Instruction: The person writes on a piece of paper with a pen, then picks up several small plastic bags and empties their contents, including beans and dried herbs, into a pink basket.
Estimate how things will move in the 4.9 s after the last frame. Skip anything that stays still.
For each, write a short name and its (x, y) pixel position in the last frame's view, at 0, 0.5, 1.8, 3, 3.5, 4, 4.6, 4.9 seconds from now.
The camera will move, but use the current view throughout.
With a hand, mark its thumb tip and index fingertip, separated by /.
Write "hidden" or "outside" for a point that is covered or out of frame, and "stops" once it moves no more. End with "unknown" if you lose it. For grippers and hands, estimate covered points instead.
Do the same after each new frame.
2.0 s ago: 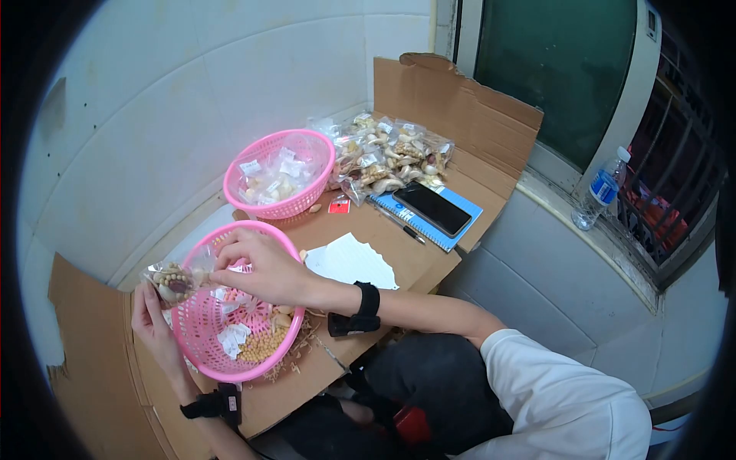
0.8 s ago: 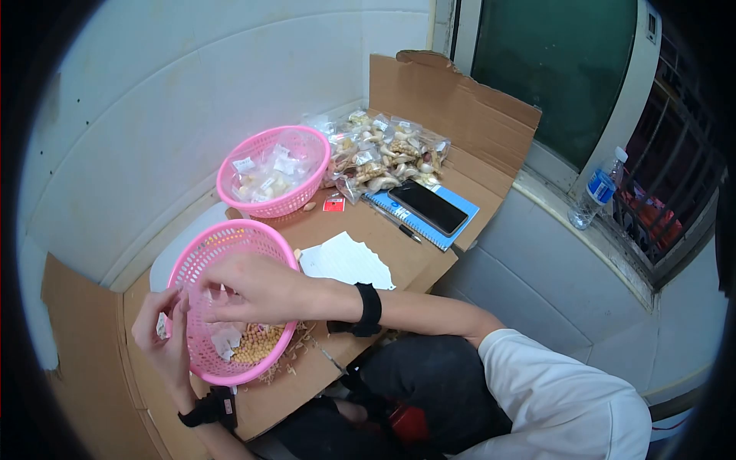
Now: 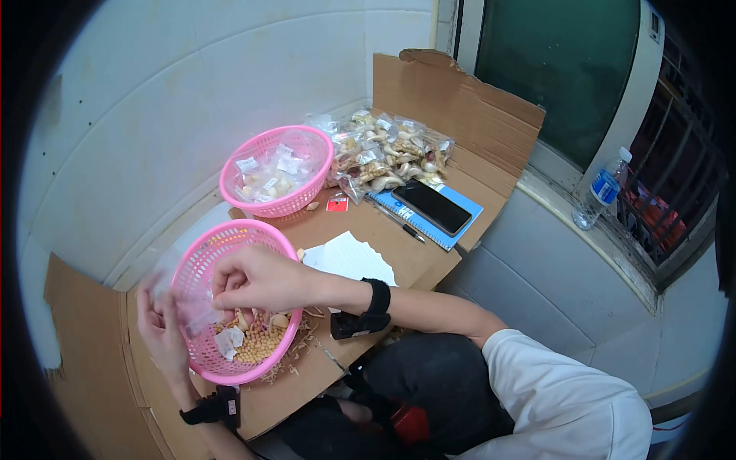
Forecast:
small clear plastic ingredient bag: (184, 299) (247, 174) hidden hidden hidden hidden hidden hidden
small clear plastic ingredient bag: hidden hidden (249, 136) (198, 306) (204, 320) (200, 307) (213, 298) (216, 302)
left hand: (166, 290)/(167, 278) (143, 290)/(142, 269) (177, 288)/(179, 271) (185, 301)/(181, 285) (195, 316)/(196, 309) (199, 311)/(204, 326) (202, 310)/(198, 321) (181, 311)/(186, 312)
right hand: (220, 302)/(226, 299) (274, 156)/(266, 164) (244, 210)/(250, 165) (221, 312)/(226, 311) (210, 306)/(216, 311) (210, 309)/(222, 304) (227, 283)/(232, 270) (226, 293)/(219, 275)

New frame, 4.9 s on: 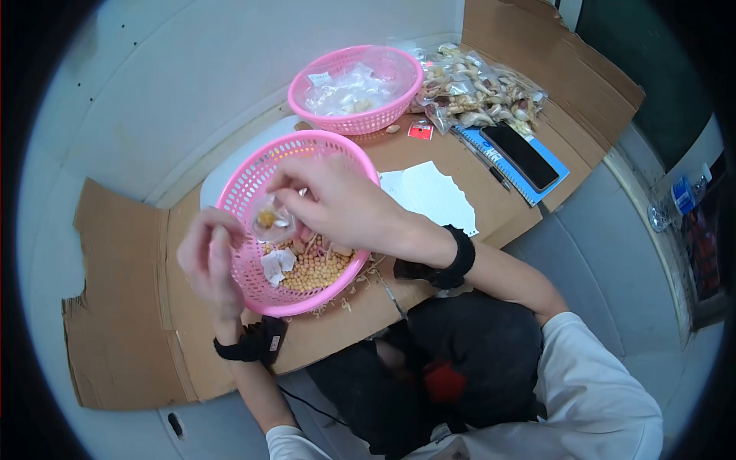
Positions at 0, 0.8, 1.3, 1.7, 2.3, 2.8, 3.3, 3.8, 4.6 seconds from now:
small clear plastic ingredient bag: (271, 219) (230, 219) (226, 231) (208, 222) (286, 95) hidden hidden hidden hidden
small clear plastic ingredient bag: hidden hidden hidden hidden hidden hidden (467, 73) (429, 39) (261, 262)
left hand: (226, 227)/(233, 229) (197, 204)/(206, 189) (199, 214)/(208, 205) (181, 221)/(200, 210) (165, 215)/(175, 195) (174, 208)/(190, 194) (175, 210)/(194, 195) (178, 211)/(199, 201) (246, 246)/(232, 249)
right hand: (286, 209)/(279, 188) (278, 193)/(281, 181) (266, 223)/(270, 201) (270, 238)/(265, 223) (323, 100)/(311, 112) (336, 110)/(336, 106) (463, 73)/(484, 73) (439, 14)/(432, 23) (249, 255)/(258, 253)

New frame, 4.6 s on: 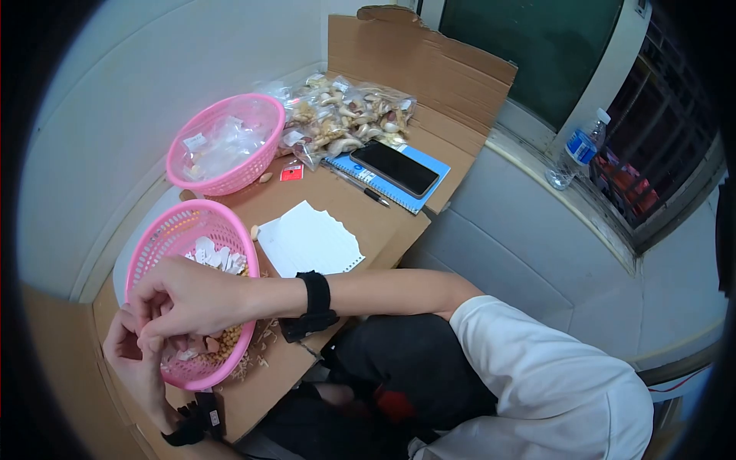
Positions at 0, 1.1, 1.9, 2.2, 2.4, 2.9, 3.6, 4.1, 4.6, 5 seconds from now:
small clear plastic ingredient bag: (168, 343) (144, 306) (131, 297) (158, 313) (167, 316) (130, 306) (121, 304) (203, 136) hidden hidden
left hand: (150, 332)/(144, 336) (137, 316)/(141, 332) (97, 311)/(104, 284) (122, 308)/(123, 292) (125, 308)/(124, 293) (114, 321)/(111, 306) (110, 307)/(87, 292) (82, 319)/(73, 301) (89, 314)/(88, 295) (92, 310)/(91, 295)
right hand: (153, 339)/(161, 336) (164, 287)/(177, 273) (181, 255)/(172, 249) (172, 247)/(167, 238) (169, 249)/(166, 244) (156, 300)/(151, 272) (162, 309)/(163, 302) (185, 149)/(178, 160) (302, 102)/(320, 99) (322, 120)/(341, 107)

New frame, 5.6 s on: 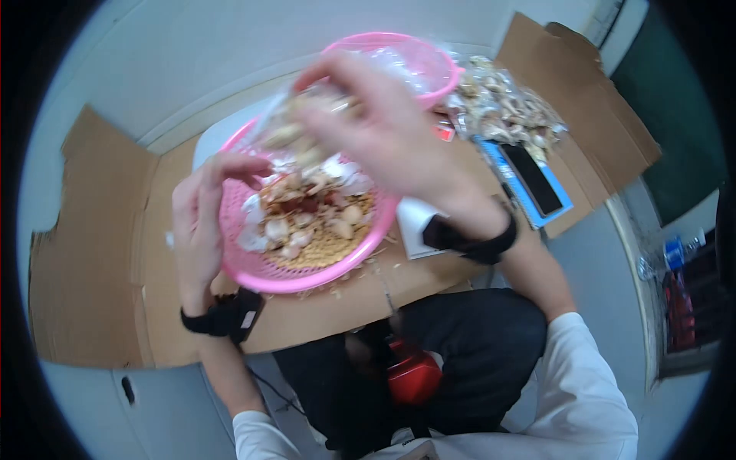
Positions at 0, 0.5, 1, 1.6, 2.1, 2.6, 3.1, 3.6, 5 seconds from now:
small clear plastic ingredient bag: (301, 124) (240, 169) (281, 231) (261, 203) (262, 177) (289, 158) (234, 145) (260, 177) (358, 63)
left hand: (204, 162)/(246, 167) (201, 160)/(217, 161) (228, 169)/(231, 191) (248, 195)/(253, 202) (253, 181)/(244, 199) (251, 171)/(247, 177) (177, 160)/(188, 144) (192, 162)/(202, 148) (129, 195)/(142, 140)
right hand: (308, 112)/(309, 85) (289, 154)/(311, 122) (285, 219)/(296, 228) (275, 174)/(293, 199) (289, 184)/(311, 182) (315, 141)/(325, 137) (329, 148)/(316, 131) (334, 133)/(330, 102) (387, 71)/(376, 89)

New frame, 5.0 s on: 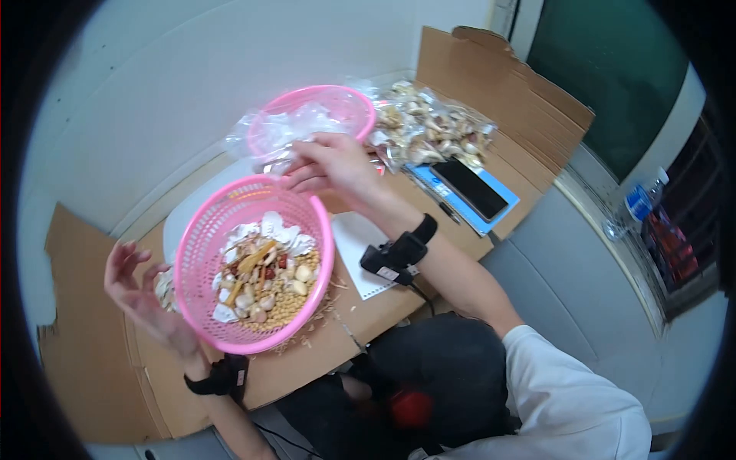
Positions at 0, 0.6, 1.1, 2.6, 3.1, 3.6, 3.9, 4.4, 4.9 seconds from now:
small clear plastic ingredient bag: (270, 140) (219, 197) (214, 175) (289, 117) (310, 124) hidden hidden hidden hidden
small clear plastic ingredient bag: hidden hidden hidden hidden hidden (439, 128) (446, 110) (198, 194) (193, 250)
thin dried herb root: hidden hidden (194, 233) (187, 231) (224, 258) hidden hidden hidden hidden
left hand: (118, 297)/(116, 248) (199, 257)/(201, 260) (191, 252)/(193, 262) (192, 253)/(191, 259) (201, 252)/(197, 270) (193, 247)/(190, 277) (189, 247)/(189, 276) (208, 261)/(196, 243) (186, 262)/(169, 246)
right hand: (296, 141)/(292, 158) (228, 219)/(234, 210) (231, 232)/(236, 225) (293, 103)/(271, 126) (322, 93)/(308, 115) (428, 125)/(445, 118) (440, 105)/(455, 106) (215, 214)/(229, 184) (227, 225)/(233, 223)

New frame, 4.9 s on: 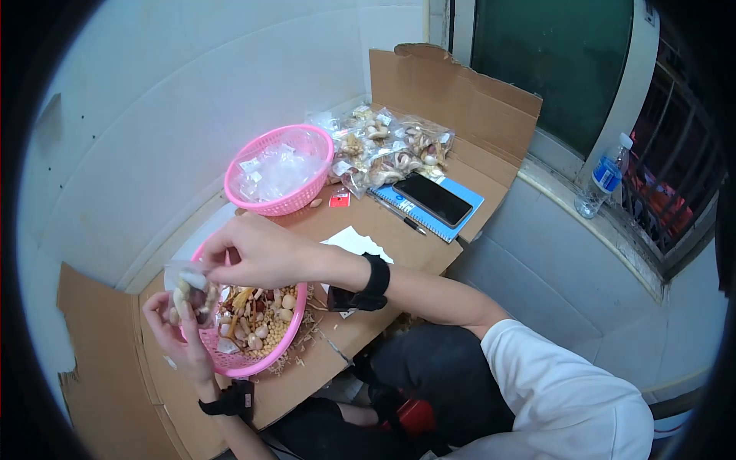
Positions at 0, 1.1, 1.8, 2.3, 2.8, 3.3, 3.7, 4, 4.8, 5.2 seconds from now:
small clear plastic ingredient bag: (190, 293) (203, 296) (209, 303) (184, 284) (190, 296) (182, 300) (192, 317) (212, 192) hidden hidden
small clear plastic ingredient bag: hidden hidden hidden hidden hidden hidden hidden hidden (411, 140) (299, 115)
left hand: (186, 303)/(170, 292) (196, 313)/(206, 322) (199, 313)/(200, 326) (148, 307)/(163, 299) (161, 302)/(159, 294) (168, 305)/(158, 296) (155, 310)/(155, 307) (150, 309)/(146, 297) (157, 307)/(152, 294) (170, 302)/(162, 288)
right hand: (211, 270)/(217, 268) (212, 329)/(222, 319) (216, 286)/(230, 279) (202, 264)/(207, 273) (222, 270)/(208, 260) (201, 295)/(196, 289) (213, 306)/(217, 308) (231, 204)/(228, 215) (404, 142)/(410, 132) (295, 137)/(297, 106)

